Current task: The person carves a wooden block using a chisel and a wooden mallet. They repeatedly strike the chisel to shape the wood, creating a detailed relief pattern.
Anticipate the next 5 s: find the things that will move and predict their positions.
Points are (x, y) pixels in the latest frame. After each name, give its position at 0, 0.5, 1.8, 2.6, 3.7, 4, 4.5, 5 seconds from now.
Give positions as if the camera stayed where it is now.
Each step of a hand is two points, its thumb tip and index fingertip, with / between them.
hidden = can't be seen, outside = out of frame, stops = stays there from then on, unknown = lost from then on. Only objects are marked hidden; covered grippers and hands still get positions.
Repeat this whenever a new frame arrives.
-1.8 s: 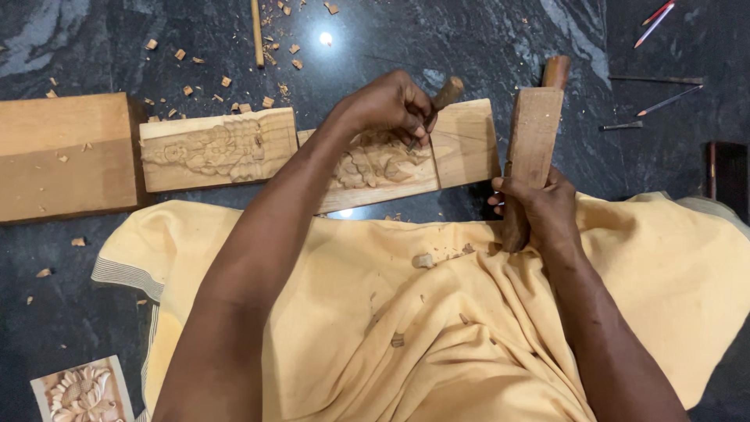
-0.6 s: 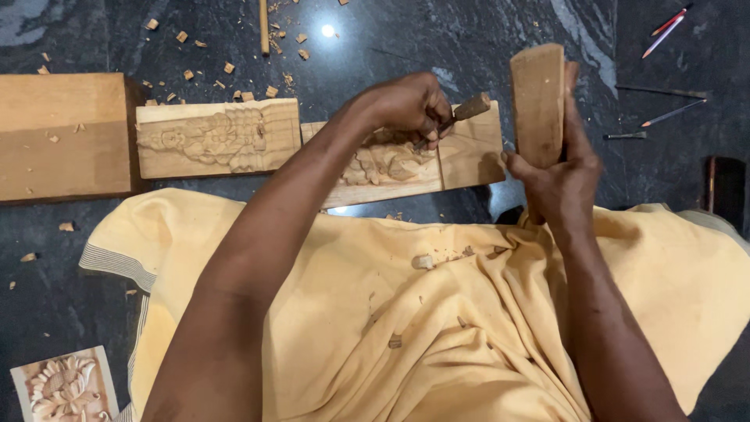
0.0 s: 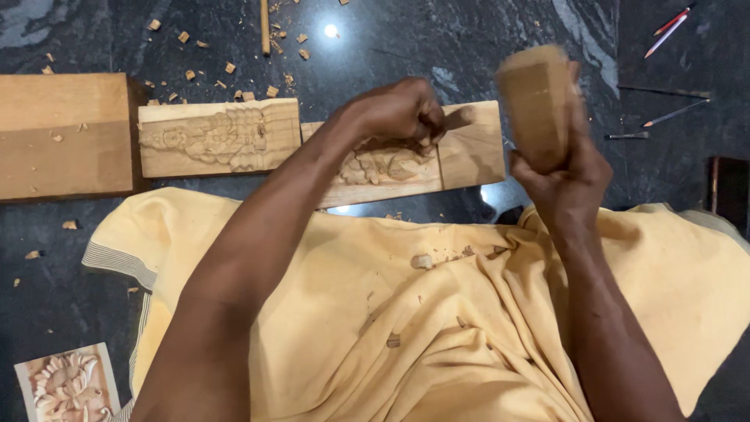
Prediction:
wooden block mallet: (540, 123) (544, 138) (541, 120) (545, 110) (503, 144) (504, 144) (507, 143) (538, 118)
small chisel with dark wooden handle: (446, 124) (442, 97) (455, 118) (446, 123) (444, 105) (447, 110) (448, 110) (450, 119)
left hand: (428, 136)/(439, 140) (432, 127)/(436, 123) (430, 128)/(442, 136) (427, 136)/(438, 141) (434, 129)/(440, 126) (433, 131)/(440, 130) stops
right hand: (517, 153)/(578, 88) (511, 167)/(550, 123) (506, 155)/(559, 92) (507, 143)/(557, 87) (486, 181)/(513, 133) (486, 181)/(516, 133) (485, 179)/(516, 131) (512, 152)/(553, 101)

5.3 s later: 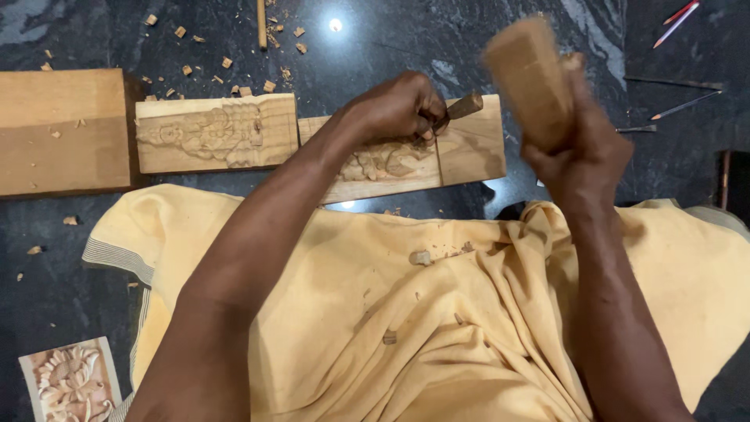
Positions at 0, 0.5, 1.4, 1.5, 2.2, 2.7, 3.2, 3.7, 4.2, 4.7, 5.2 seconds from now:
wooden block mallet: (538, 100) (527, 105) (507, 128) (506, 128) (534, 103) (522, 93) (504, 119) (489, 117) (500, 109) stops
small chisel with dark wooden handle: (449, 115) (450, 116) (438, 99) (439, 99) (442, 104) (445, 110) (349, 35) (334, 144) (334, 151) (353, 136) (363, 140)
left hand: (431, 134)/(443, 130) (430, 133)/(442, 132) (428, 127)/(434, 121) (427, 127)/(433, 121) (432, 128)/(438, 123) (429, 135)/(434, 132) (382, 68)/(382, 53) (356, 150)/(342, 134) (347, 149)/(337, 141) (365, 136)/(353, 121) (373, 136)/(355, 117)
right hand: (525, 135)/(575, 72) (520, 133)/(560, 68) (492, 168)/(523, 118) (492, 170)/(524, 118) (506, 147)/(552, 90) (518, 130)/(567, 63) (487, 162)/(514, 134) (476, 157)/(503, 131) (471, 147)/(513, 128) (474, 149)/(506, 131) (475, 148)/(505, 130)

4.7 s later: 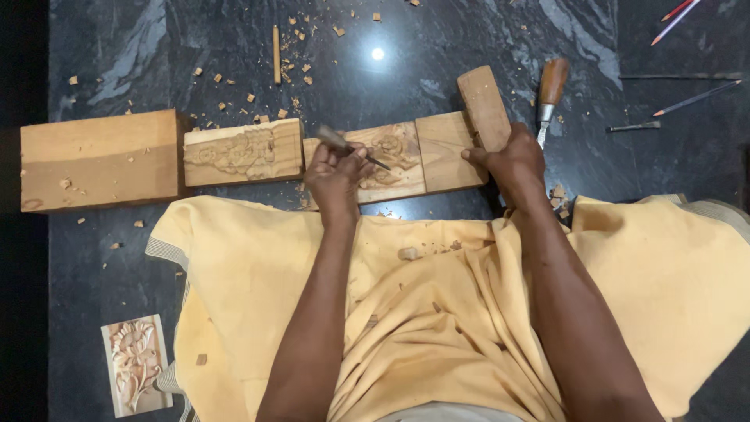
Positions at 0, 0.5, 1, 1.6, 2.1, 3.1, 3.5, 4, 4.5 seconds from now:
wooden block mallet: (489, 121) (488, 119) (488, 119) (488, 120) (488, 120) (486, 119) (410, 112) (413, 109) (406, 136)
small chisel with dark wooden handle: (349, 149) (361, 152) (371, 146) (357, 157) (366, 160) (370, 158) (381, 155) (384, 155) (378, 173)
left hand: (359, 148)/(349, 136) (369, 149)/(353, 133) (380, 149)/(373, 130) (367, 156)/(361, 137) (374, 162)/(371, 144) (378, 161)/(376, 143) (388, 155)/(392, 148) (389, 159)/(394, 153) (385, 171)/(384, 161)
right hand: (466, 155)/(499, 137) (465, 155)/(497, 136) (467, 154)/(498, 136) (465, 155)/(499, 133) (467, 154)/(500, 133) (467, 155)/(500, 128) (420, 111)/(385, 76) (428, 125)/(406, 87) (415, 133)/(378, 117)

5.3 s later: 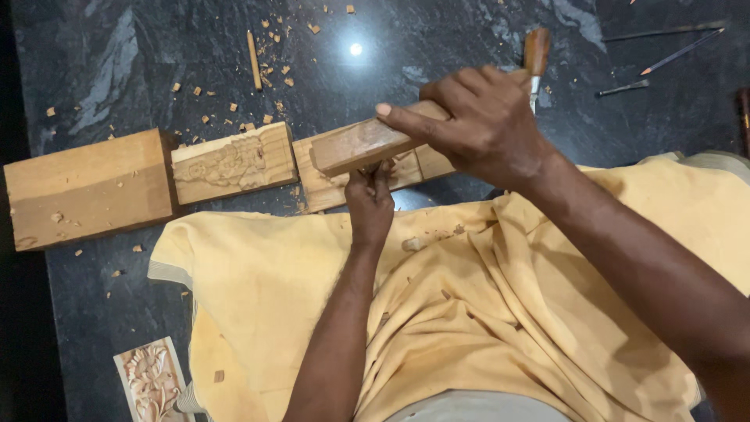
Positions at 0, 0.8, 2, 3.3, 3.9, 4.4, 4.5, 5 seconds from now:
wooden block mallet: (401, 130) (470, 82) (464, 140) (476, 112) (373, 93) (353, 71) (354, 70) (369, 86)
small chisel with dark wooden handle: (373, 171) (353, 149) hidden (358, 140) stops
left hand: (380, 167)/(381, 159) (357, 145)/(355, 134) (412, 158)/(410, 153) (363, 142)/(363, 122) (367, 142)/(362, 131) (368, 137)/(364, 128) (369, 137)/(366, 132) (371, 138)/(370, 136)
right hand: (409, 128)/(379, 116) (456, 130)/(488, 53) (474, 156)/(471, 115) (461, 145)/(476, 130) (380, 94)/(347, 68) (376, 92)/(335, 41) (378, 90)/(339, 37) (377, 86)/(341, 64)

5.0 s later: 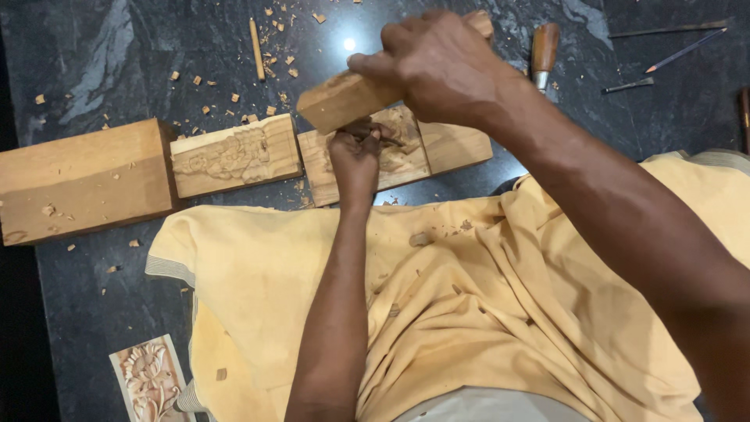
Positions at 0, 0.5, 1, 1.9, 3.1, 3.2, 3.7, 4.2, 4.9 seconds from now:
wooden block mallet: (381, 77) (438, 36) (490, 110) (486, 110) (472, 53) (410, 54) (392, 88) (466, 50) (532, 56)
small chisel with dark wooden handle: (366, 131) (359, 121) (364, 119) (362, 124) (370, 119) (370, 121) (376, 123) (358, 116) (378, 120)
left hand: (377, 132)/(376, 129) (362, 119)/(358, 113) (373, 119)/(373, 103) (379, 127)/(376, 112) (384, 127)/(385, 115) (385, 128)/(385, 118) (390, 130)/(391, 120) (383, 121)/(380, 106) (390, 128)/(393, 114)
right hand: (388, 77)/(352, 53) (434, 92)/(453, 6) (475, 140)/(483, 123) (471, 141)/(482, 122) (450, 115)/(492, 20) (427, 113)/(427, 21) (415, 82)/(359, 73) (452, 98)/(493, 16) (488, 103)/(559, 17)

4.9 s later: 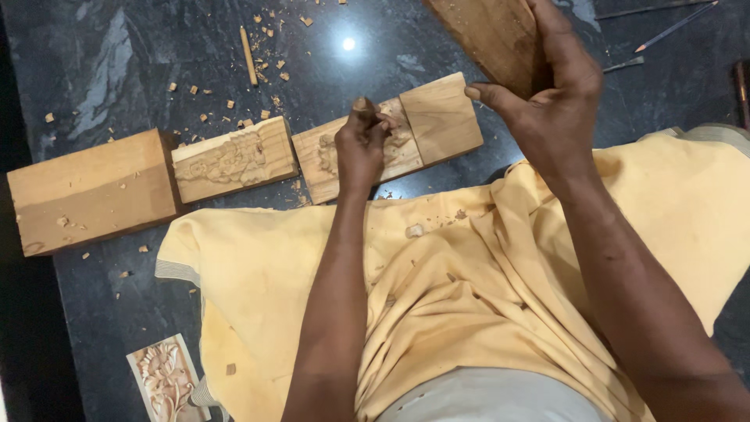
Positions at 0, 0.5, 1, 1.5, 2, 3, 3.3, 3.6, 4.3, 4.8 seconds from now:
wooden block mallet: (504, 45) (436, 51) (492, 67) (500, 62) (456, 53) (481, 77) (475, 61) (425, 90) (508, 102) (495, 87)
small chisel with dark wooden handle: (369, 117) (385, 115) (354, 107) (374, 111) (384, 117) (373, 111) (383, 113) (382, 115) (364, 102) (372, 102)
right hand: (467, 94)/(524, 5) (445, 98)/(465, 34) (475, 118)/(518, 42) (478, 111)/(531, 36) (456, 105)/(489, 37) (480, 124)/(513, 49) (465, 110)/(512, 36) (437, 115)/(427, 67) (496, 151)/(538, 91) (482, 146)/(526, 72)

